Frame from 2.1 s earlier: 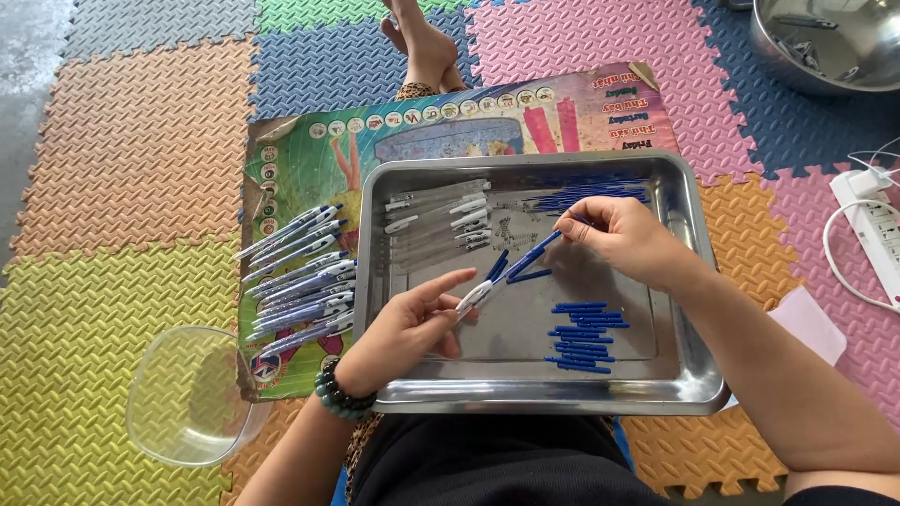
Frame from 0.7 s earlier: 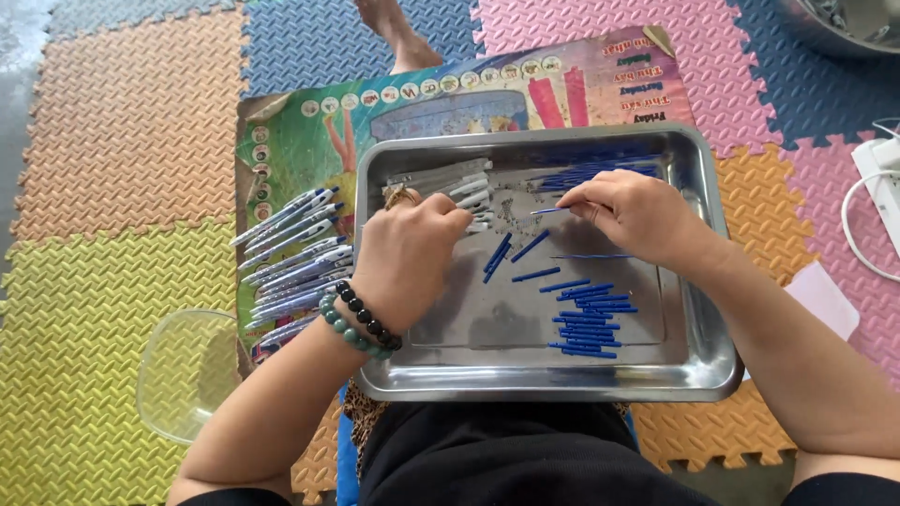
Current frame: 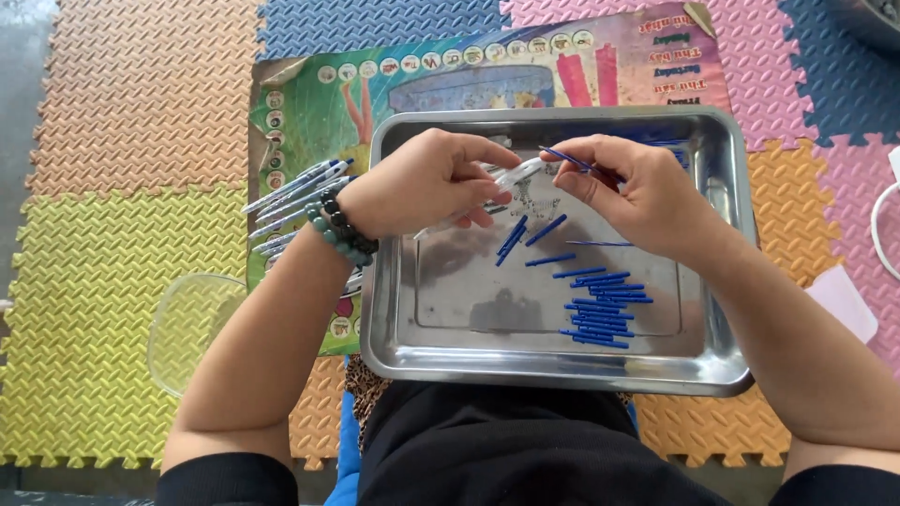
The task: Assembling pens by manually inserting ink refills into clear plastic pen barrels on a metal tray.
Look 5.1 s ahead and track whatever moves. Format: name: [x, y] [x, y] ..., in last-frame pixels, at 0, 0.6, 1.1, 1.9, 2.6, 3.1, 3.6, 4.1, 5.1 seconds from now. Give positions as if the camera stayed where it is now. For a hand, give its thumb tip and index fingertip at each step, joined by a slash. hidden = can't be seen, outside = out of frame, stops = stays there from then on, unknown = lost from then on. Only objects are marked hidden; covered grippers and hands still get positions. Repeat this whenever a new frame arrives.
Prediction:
clear pen barrel with white clip: [485, 193] [461, 204] [475, 224] [488, 239] [484, 243] [492, 245] [480, 232] [482, 236] [491, 223]
short blue pen plunger: [546, 229] [546, 229] [546, 229] [546, 229] [546, 229] [546, 229] [546, 229] [527, 186] [521, 189]
thin blue ink refill: [577, 163] [567, 179] hidden hidden [528, 196] [519, 211] [479, 242] hidden hidden
left hand: [487, 190]/[516, 165] [467, 200]/[481, 141] [474, 216]/[484, 189] [488, 248]/[505, 205] [488, 246]/[504, 194] [494, 254]/[511, 208] [485, 230]/[494, 161] [488, 236]/[499, 196] [492, 231]/[507, 201]
right hand: [563, 182]/[549, 157] [559, 192]/[558, 179] [555, 192]/[555, 184] [518, 207]/[509, 189] [537, 195]/[537, 185] [527, 188]/[520, 181] [547, 194]/[548, 186] [556, 189]/[557, 180] [536, 183]/[530, 172]

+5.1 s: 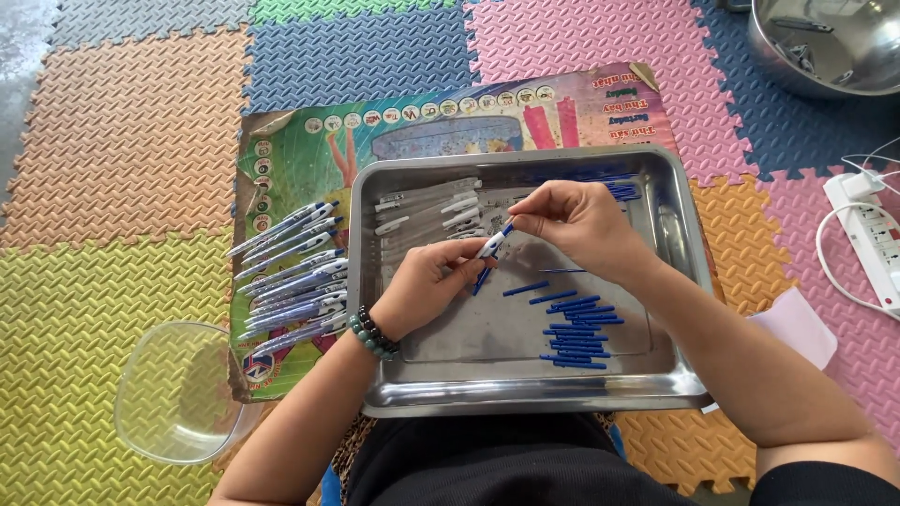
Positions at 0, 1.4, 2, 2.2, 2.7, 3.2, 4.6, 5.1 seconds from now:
clear pen barrel with white clip: [478, 261] [355, 184] [300, 218] stops
clear pen barrel with white clip: hidden hidden hidden hidden [454, 245] [482, 269] stops
thin blue ink refill: [575, 271] [575, 271] [575, 271] [575, 271] [575, 271] [575, 271] [572, 224] [556, 219]
left hand: [478, 269]/[491, 241] [353, 201]/[368, 169] [296, 224]/[303, 199] [345, 190]/[354, 171] [430, 261]/[445, 250] [463, 288]/[472, 272] [479, 291]/[483, 253] [482, 293]/[489, 258]
right hand: [517, 223]/[511, 214] [558, 203]/[551, 171] [529, 256]/[535, 249] [546, 224]/[550, 220] [545, 237]/[539, 223] [534, 248]/[527, 242] [560, 230]/[555, 216] [548, 215]/[544, 173]

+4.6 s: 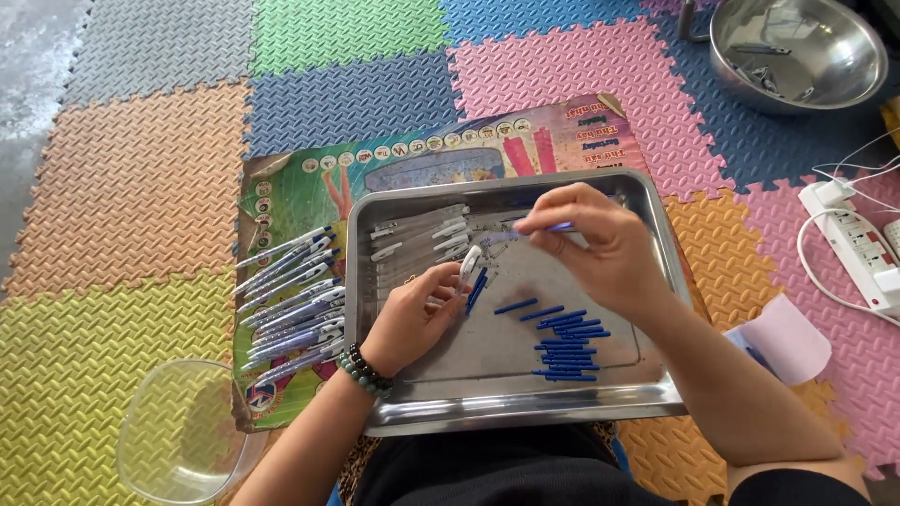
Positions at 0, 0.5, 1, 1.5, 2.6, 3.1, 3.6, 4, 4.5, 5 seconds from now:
clear pen barrel with white clip: [463, 280] [466, 284] [452, 263] [456, 266] [468, 275] [458, 270] [459, 269] [286, 213] [280, 239] [277, 245]
short blue pen plunger: [516, 305] [516, 305] [516, 305] [512, 224] [500, 237] [491, 242] hidden hidden hidden hidden
left hand: [460, 302]/[462, 266] [463, 304]/[468, 270] [458, 293]/[456, 251] [452, 288]/[456, 255] [460, 293]/[469, 265] [453, 288]/[463, 266] [456, 286]/[462, 265] [281, 224]/[292, 204] [277, 238]/[291, 231] [451, 284]/[450, 276]
right hand: [528, 239]/[522, 225] [517, 226]/[511, 186] [504, 268]/[501, 260] [512, 230]/[513, 221] [512, 227]/[510, 219] [500, 241]/[494, 241] [498, 240]/[492, 245] [487, 279]/[487, 274] [498, 274]/[507, 268] [518, 245]/[514, 236]

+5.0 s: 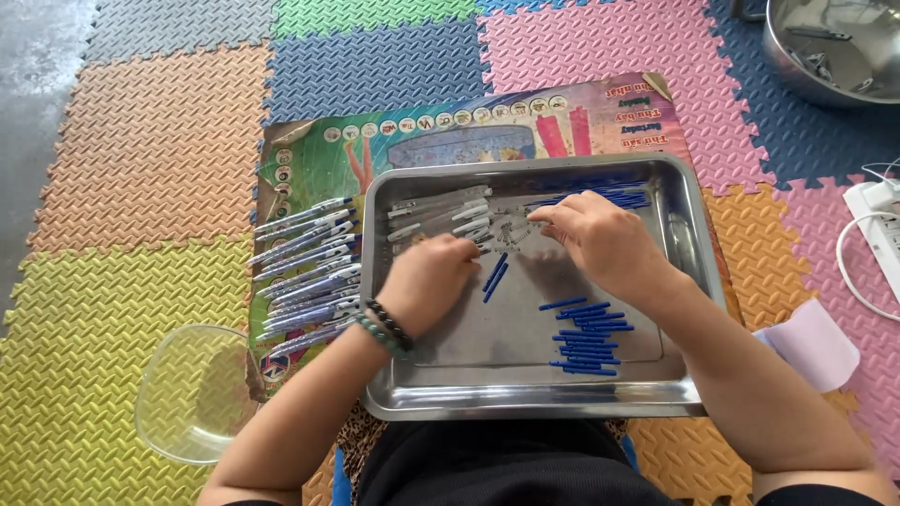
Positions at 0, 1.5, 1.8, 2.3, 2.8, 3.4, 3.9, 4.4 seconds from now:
clear pen barrel with white clip: [464, 250] [494, 271] [478, 253] [470, 253] [473, 261] [477, 266] [483, 275] [475, 249]
thin blue ink refill: hidden hidden hidden [587, 199] [568, 213] [540, 197] [514, 222] [474, 259]
left hand: [472, 268]/[471, 260] [492, 286]/[494, 267] [479, 275]/[475, 239] [478, 276]/[470, 228] [476, 275]/[469, 226] [482, 283]/[480, 230] [487, 293]/[493, 239] [482, 267]/[474, 212]
right hand: [545, 231]/[542, 222] [562, 225]/[554, 206] [618, 220]/[619, 206] [606, 209]/[606, 202] [599, 194]/[591, 187] [565, 172]/[555, 154] [516, 202]/[528, 176] [499, 244]/[501, 240]

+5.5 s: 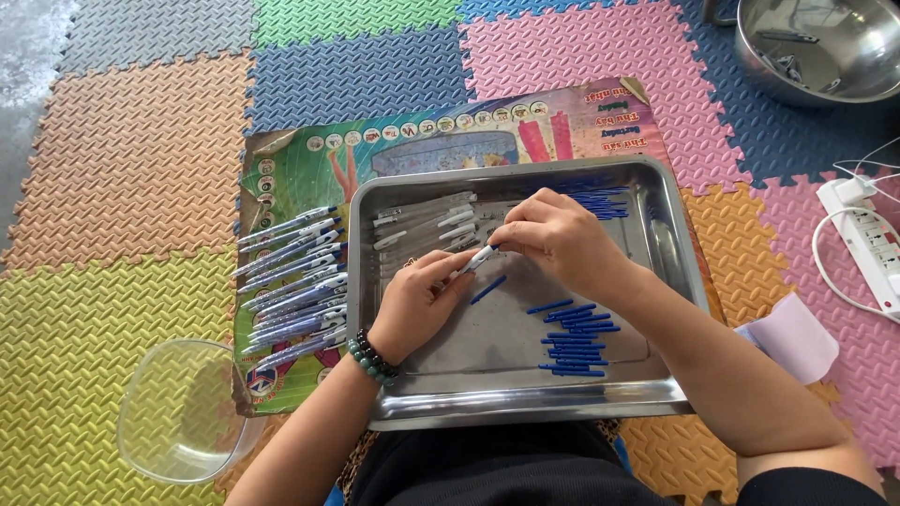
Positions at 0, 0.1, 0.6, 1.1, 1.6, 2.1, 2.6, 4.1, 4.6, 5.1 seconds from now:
clear pen barrel with white clip: [467, 268] [466, 268] [459, 269] [469, 257] [472, 261] [281, 181] [284, 212] [276, 209] stops
short blue pen plunger: [495, 247] [497, 246] [500, 245] [509, 233] [513, 238] hidden hidden hidden hidden hidden
left hand: [470, 278]/[477, 249] [469, 276]/[476, 251] [463, 276]/[471, 258] [462, 273]/[469, 257] [462, 273]/[471, 261] [278, 192]/[286, 177] [294, 208]/[291, 182] [482, 256]/[488, 243] [484, 267]/[480, 243] [486, 272]/[486, 254]
right hand: [500, 246]/[493, 238] [500, 246]/[490, 234] [511, 243]/[508, 235] [515, 234]/[513, 231] [515, 239]/[508, 234] [499, 260]/[502, 254] [502, 263]/[510, 257] [499, 261]/[494, 251] [507, 233]/[509, 217] [497, 252]/[492, 244]

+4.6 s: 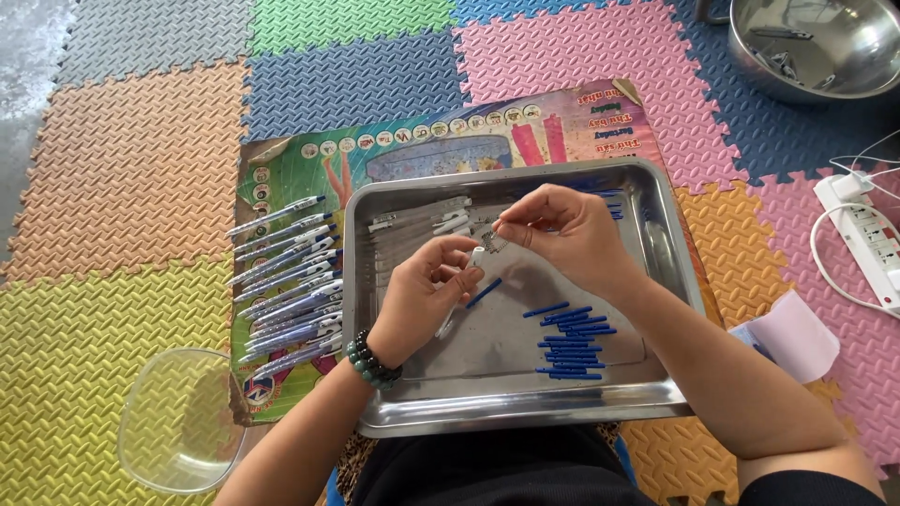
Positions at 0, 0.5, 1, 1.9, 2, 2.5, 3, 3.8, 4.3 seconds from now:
short blue pen plunger: [484, 292] [484, 292] [484, 292] [484, 292] [484, 292] [484, 292] [480, 220] [480, 247] [484, 246]
thin blue ink refill: hidden hidden [545, 230] [512, 243] [510, 240] [449, 296] [442, 299] [451, 309] [450, 309]
left hand: [479, 271]/[475, 247] [481, 276]/[482, 258] [453, 260]/[467, 231] [469, 277]/[481, 254] [473, 283]/[485, 258] [446, 251]/[447, 207] [447, 257]/[456, 229] [463, 277]/[475, 253] [466, 278]/[476, 252]
right hand: [502, 237]/[503, 221] [492, 256]/[487, 248] [561, 231]/[563, 226] [532, 230]/[528, 222] [532, 219]/[521, 216] [494, 247]/[489, 237] [507, 219]/[504, 210] [495, 235]/[489, 227] [499, 231]/[497, 226]

